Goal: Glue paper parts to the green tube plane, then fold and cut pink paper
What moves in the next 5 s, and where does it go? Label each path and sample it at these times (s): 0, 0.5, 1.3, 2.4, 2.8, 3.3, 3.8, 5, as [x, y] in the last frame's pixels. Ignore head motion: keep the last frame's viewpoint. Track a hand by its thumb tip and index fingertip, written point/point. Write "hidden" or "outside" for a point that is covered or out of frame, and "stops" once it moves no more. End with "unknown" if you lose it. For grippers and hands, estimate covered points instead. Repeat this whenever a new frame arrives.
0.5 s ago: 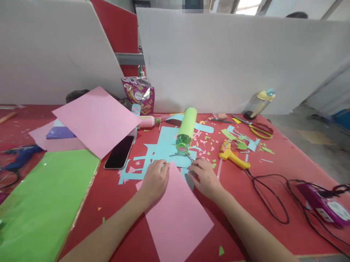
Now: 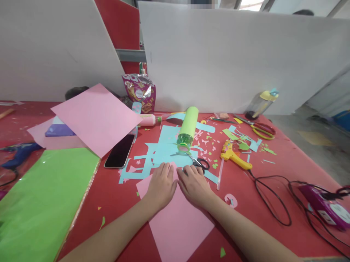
pink paper sheet: [175, 215] [175, 218] [141, 220] [138, 224] [148, 219] [171, 212] stops
light blue cut paper sheet: [171, 154] [171, 154] [171, 154] [173, 144] [168, 145] stops
left hand: [175, 178]/[174, 167] [164, 172]/[166, 172] [158, 157]/[152, 167] [159, 168]/[157, 174] [157, 167]/[162, 169] [165, 166]/[170, 162] [175, 177]/[179, 174] [181, 192]/[183, 174]
right hand: [180, 179]/[179, 173] [187, 170]/[180, 171] [182, 209]/[175, 187] [150, 159]/[149, 147] [162, 161]/[157, 165] [182, 174]/[178, 161] [179, 179]/[182, 178] [180, 177]/[180, 163]

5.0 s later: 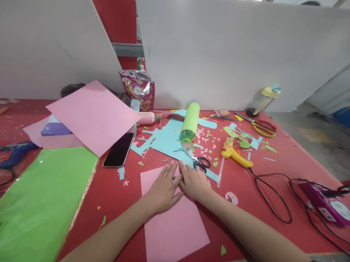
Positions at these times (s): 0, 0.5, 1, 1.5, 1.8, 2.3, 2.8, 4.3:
pink paper sheet: [172, 213] [168, 207] [172, 212] [174, 213] [173, 211] [173, 211] [173, 210] [173, 201]
black-handled scissors: [196, 160] [199, 152] [202, 149] stops
light blue cut paper sheet: [168, 143] [168, 143] [168, 143] [168, 143] [169, 140] [174, 136] stops
left hand: [181, 191]/[183, 172] [177, 185]/[178, 169] [181, 190]/[177, 167] [180, 183]/[177, 169] [178, 181]/[176, 170] [176, 179]/[175, 168] [176, 178]/[175, 166] [172, 167]/[172, 159]
right hand: [180, 175]/[180, 162] [187, 164]/[189, 156] [181, 172]/[179, 170] [179, 169]/[177, 165] [177, 166]/[177, 155] [179, 165]/[179, 165] [178, 168]/[175, 166] [186, 173]/[183, 173]

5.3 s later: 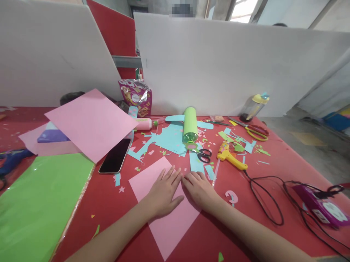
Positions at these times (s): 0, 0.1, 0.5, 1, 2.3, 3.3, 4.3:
right hand: [186, 186]/[183, 182] [186, 185]/[182, 181] [191, 190]/[187, 188] [200, 199]/[193, 197] [202, 206]/[199, 209] [177, 176]/[177, 175] [182, 165]/[179, 169]

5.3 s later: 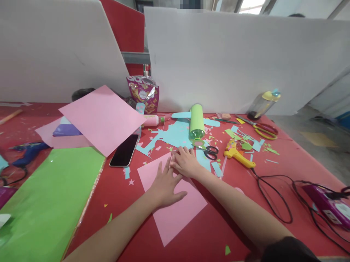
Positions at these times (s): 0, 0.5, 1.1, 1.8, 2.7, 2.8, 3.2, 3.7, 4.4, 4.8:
pink paper sheet: [170, 195] [170, 195] [170, 196] [169, 195] [171, 194] [172, 194] [173, 184] [179, 166] [176, 172] [177, 196]
left hand: [185, 192]/[186, 171] [187, 194]/[185, 177] [187, 193]/[179, 173] [186, 193]/[180, 172] [170, 164]/[170, 157] [169, 162]/[169, 157] [161, 157]/[162, 153] unknown
right hand: [169, 162]/[172, 154] [175, 168]/[177, 162] [188, 191]/[193, 187] [202, 215]/[208, 213] [184, 229]/[174, 201] [184, 228]/[175, 203] [185, 205]/[181, 199] [200, 185]/[193, 179] [189, 209]/[182, 185] [186, 212]/[186, 172]

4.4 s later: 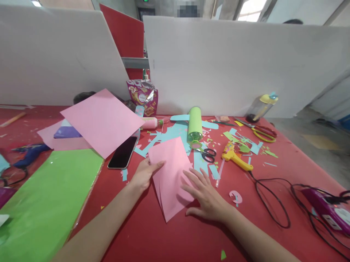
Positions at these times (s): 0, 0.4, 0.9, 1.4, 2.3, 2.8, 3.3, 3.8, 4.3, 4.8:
pink paper sheet: [172, 175] [173, 198] [182, 197] [188, 184] [177, 197] [178, 198] [177, 198] [177, 190] stops
left hand: [166, 160]/[164, 158] [166, 168]/[172, 167] [182, 182]/[180, 174] [155, 157]/[149, 149] [173, 177]/[173, 167] [172, 173]/[174, 167] [171, 173]/[173, 164] [169, 172]/[169, 162] [176, 192]/[171, 160] [176, 192]/[171, 159]
right hand: [185, 212]/[179, 187] [181, 215]/[182, 175] [187, 188]/[184, 176] [217, 166]/[213, 162] [206, 163]/[204, 165] [207, 164]/[207, 162] [207, 167]/[207, 167] [207, 165]/[207, 162] [208, 167]/[209, 165] [207, 169]/[208, 169]

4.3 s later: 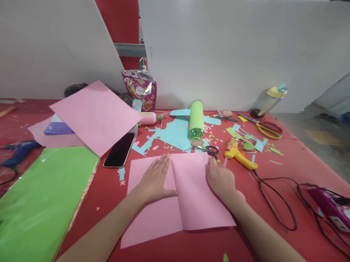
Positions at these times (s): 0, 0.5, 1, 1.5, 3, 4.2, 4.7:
pink paper sheet: [177, 191] [177, 191] [178, 186] [178, 185] [178, 186] [179, 180] [180, 181]
left hand: [176, 192]/[171, 158] [176, 191]/[171, 157] [177, 183]/[170, 160] [176, 196]/[170, 159] [179, 203]/[172, 164] stops
right hand: [210, 165]/[211, 163] [209, 168]/[210, 167] [211, 164]/[211, 161] [209, 165]/[209, 166] [214, 172]/[215, 172] [214, 169]/[214, 165] [215, 171]/[214, 170]

